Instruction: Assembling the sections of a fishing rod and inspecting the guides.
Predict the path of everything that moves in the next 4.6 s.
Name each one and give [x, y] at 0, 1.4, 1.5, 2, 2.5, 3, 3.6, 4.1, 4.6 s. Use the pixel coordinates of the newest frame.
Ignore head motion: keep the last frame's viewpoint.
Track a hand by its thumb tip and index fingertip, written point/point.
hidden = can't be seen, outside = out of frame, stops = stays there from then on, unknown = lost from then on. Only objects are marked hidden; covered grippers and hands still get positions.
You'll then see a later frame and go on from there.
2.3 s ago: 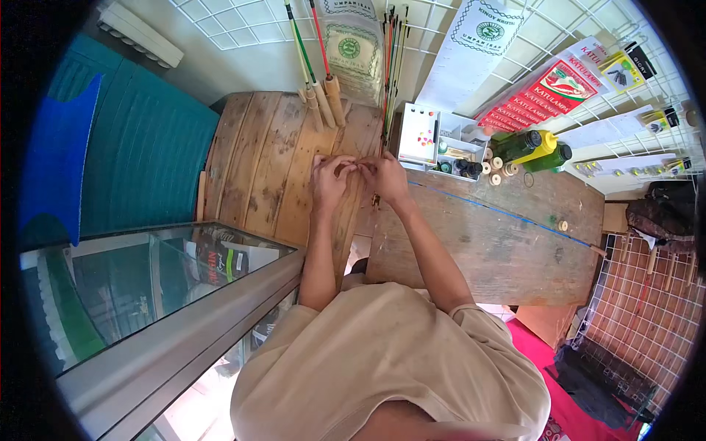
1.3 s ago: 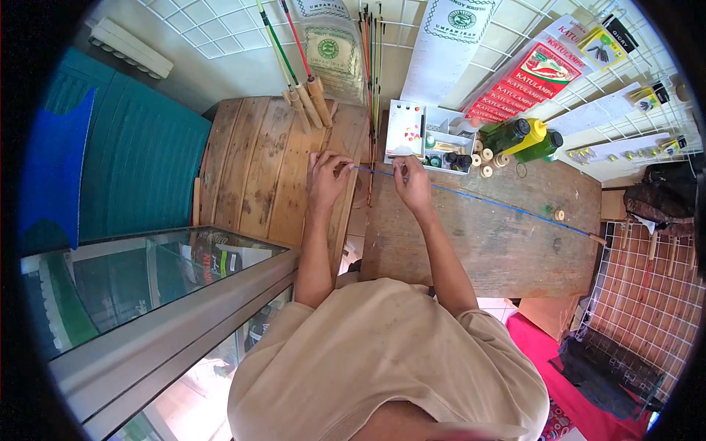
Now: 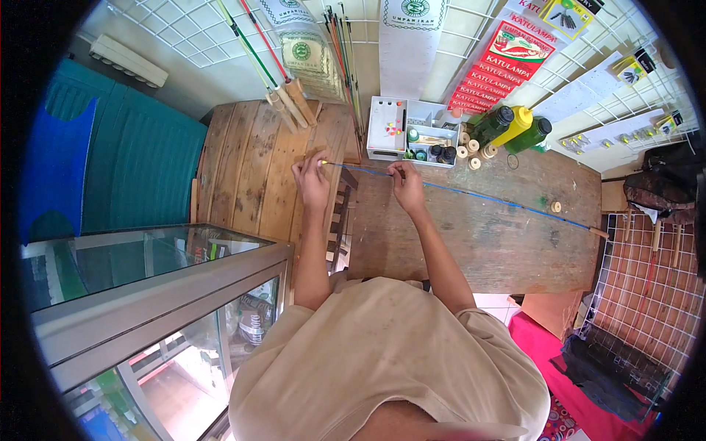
left hand: [323, 163]/[323, 153] [336, 161]/[335, 151] [357, 166]/[357, 154] [383, 175]/[383, 171] [386, 176]/[384, 173] [381, 177]/[380, 174] [383, 176]/[383, 172] [375, 171]/[376, 167] [364, 164]/[354, 146]
right hand: [394, 172]/[392, 168] [392, 171]/[391, 169] [393, 171]/[392, 168] [403, 176]/[402, 167] [405, 180]/[401, 175] [409, 176]/[408, 172] [419, 172]/[422, 173] [410, 175]/[410, 164] [371, 171]/[363, 155]

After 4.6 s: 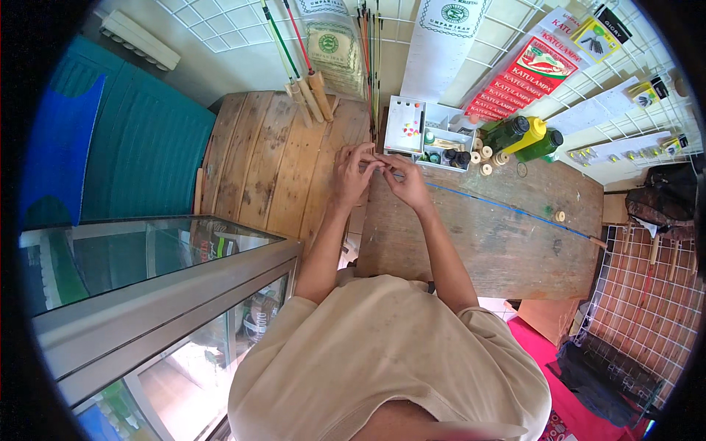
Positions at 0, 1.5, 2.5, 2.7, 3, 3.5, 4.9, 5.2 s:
small yellow bead: hidden [333, 150] [349, 137] [350, 135] [353, 135] [359, 135] [334, 146] [342, 140]
left hand: [378, 163]/[370, 145] [334, 153]/[331, 149] [348, 144]/[344, 137] [351, 141]/[345, 134] [355, 141]/[348, 133] [354, 142]/[352, 124] [335, 150]/[331, 143] [341, 145]/[336, 139]
right hand: [385, 171]/[378, 154] [390, 163]/[389, 152] [367, 154]/[369, 145] [372, 152]/[373, 145] [375, 152]/[377, 146] [373, 153]/[379, 149] [392, 173]/[386, 162] [379, 160]/[380, 151]

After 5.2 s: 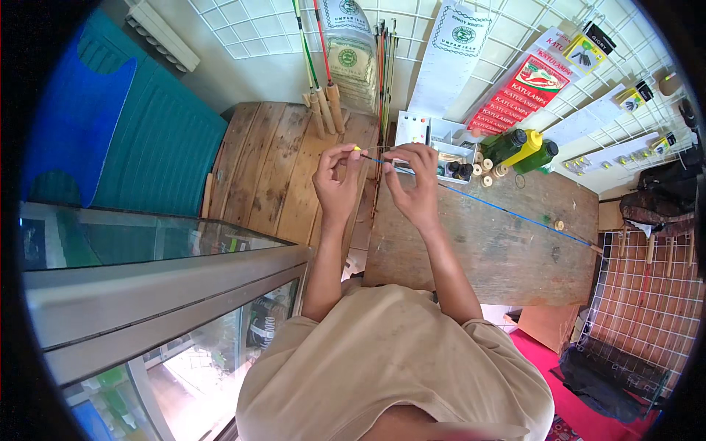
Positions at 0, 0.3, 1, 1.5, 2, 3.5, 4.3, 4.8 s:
small yellow bead: [357, 148] [353, 145] [347, 142] [345, 143] [342, 152] [347, 151] stops
right hand: [391, 167]/[392, 158] [369, 160]/[369, 146] [366, 160]/[366, 147] [369, 150]/[371, 147] [364, 156]/[363, 149] stops

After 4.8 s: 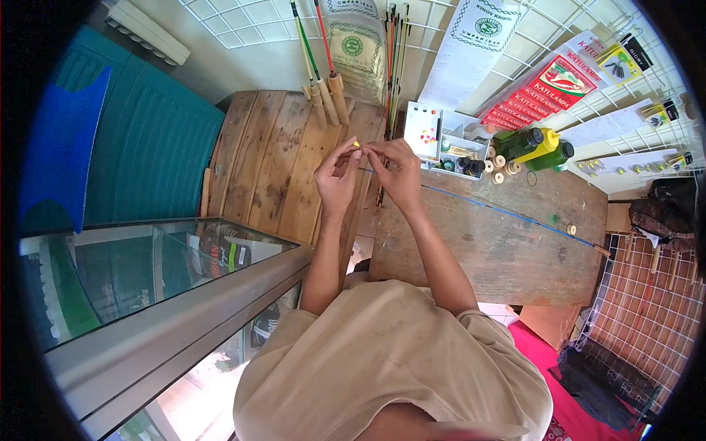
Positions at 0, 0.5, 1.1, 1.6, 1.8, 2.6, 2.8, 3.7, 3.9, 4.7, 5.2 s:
right hand: [369, 155]/[369, 144] [371, 153]/[371, 144] [371, 153]/[370, 144] [373, 149]/[373, 144] [372, 149]/[372, 145] [369, 147]/[370, 146] [371, 146]/[372, 145] [372, 153]/[371, 141] [379, 146]/[379, 136] [389, 144]/[386, 134] [377, 147]/[377, 140]

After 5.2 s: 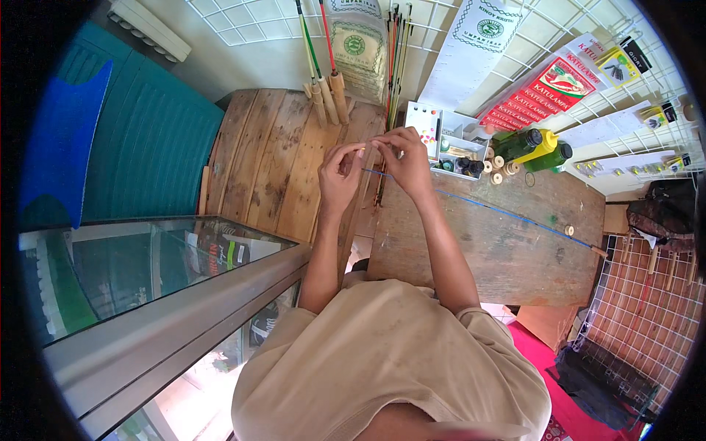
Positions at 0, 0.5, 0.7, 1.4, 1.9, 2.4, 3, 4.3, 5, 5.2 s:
left hand: [359, 153]/[360, 145] [356, 151]/[356, 142] [357, 151]/[357, 143] [356, 152]/[356, 145] [356, 151]/[357, 143] [357, 146]/[359, 140] [347, 149]/[348, 143] [348, 152]/[347, 148] stops
right hand: [376, 146]/[376, 139] [375, 155]/[375, 140] [372, 155]/[372, 148] [413, 147]/[423, 116] [402, 153]/[403, 114] [376, 150]/[371, 130] [382, 138]/[384, 136] [364, 164]/[363, 157] [387, 154]/[377, 141] [391, 152]/[380, 141]

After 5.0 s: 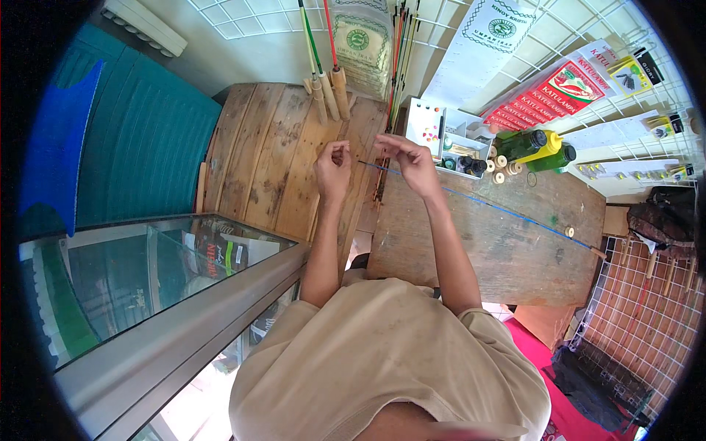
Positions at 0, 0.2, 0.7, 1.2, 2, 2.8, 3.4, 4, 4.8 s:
right hand: [389, 152]/[380, 138] [393, 150]/[382, 139] [410, 130]/[408, 122] [398, 135]/[399, 130] [370, 160]/[367, 154] [362, 160]/[364, 153] [361, 161]/[367, 158] [365, 159]/[367, 148] [376, 155]/[374, 151]

